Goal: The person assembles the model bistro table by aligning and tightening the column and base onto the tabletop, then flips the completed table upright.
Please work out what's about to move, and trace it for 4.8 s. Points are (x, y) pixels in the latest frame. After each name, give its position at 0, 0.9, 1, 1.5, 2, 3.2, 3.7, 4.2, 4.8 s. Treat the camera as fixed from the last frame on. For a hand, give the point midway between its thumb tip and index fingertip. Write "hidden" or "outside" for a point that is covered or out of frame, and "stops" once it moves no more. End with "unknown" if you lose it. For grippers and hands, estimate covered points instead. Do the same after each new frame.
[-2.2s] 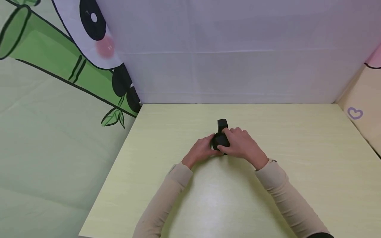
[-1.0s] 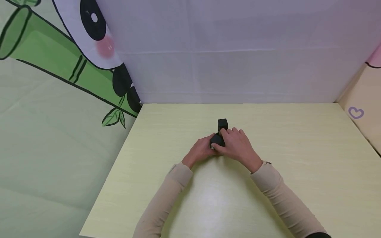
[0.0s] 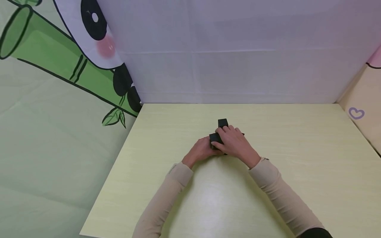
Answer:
black square table leg: (215, 140) (216, 138) (216, 138) (218, 137) (220, 136) (224, 139) (223, 140) (222, 140) (220, 143)
right hand: (209, 138) (213, 137) (213, 137) (212, 133) (215, 134) (219, 138) (219, 140) (219, 142) (215, 143)

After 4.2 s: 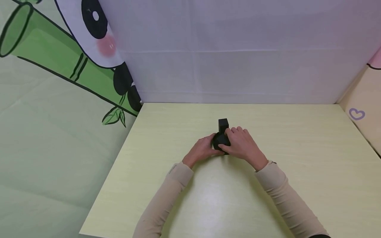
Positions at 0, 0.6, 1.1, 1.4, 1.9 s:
black square table leg: (223, 140) (220, 143) (214, 146) (212, 146) (214, 143)
right hand: (219, 141) (215, 143) (210, 147) (208, 146) (211, 141)

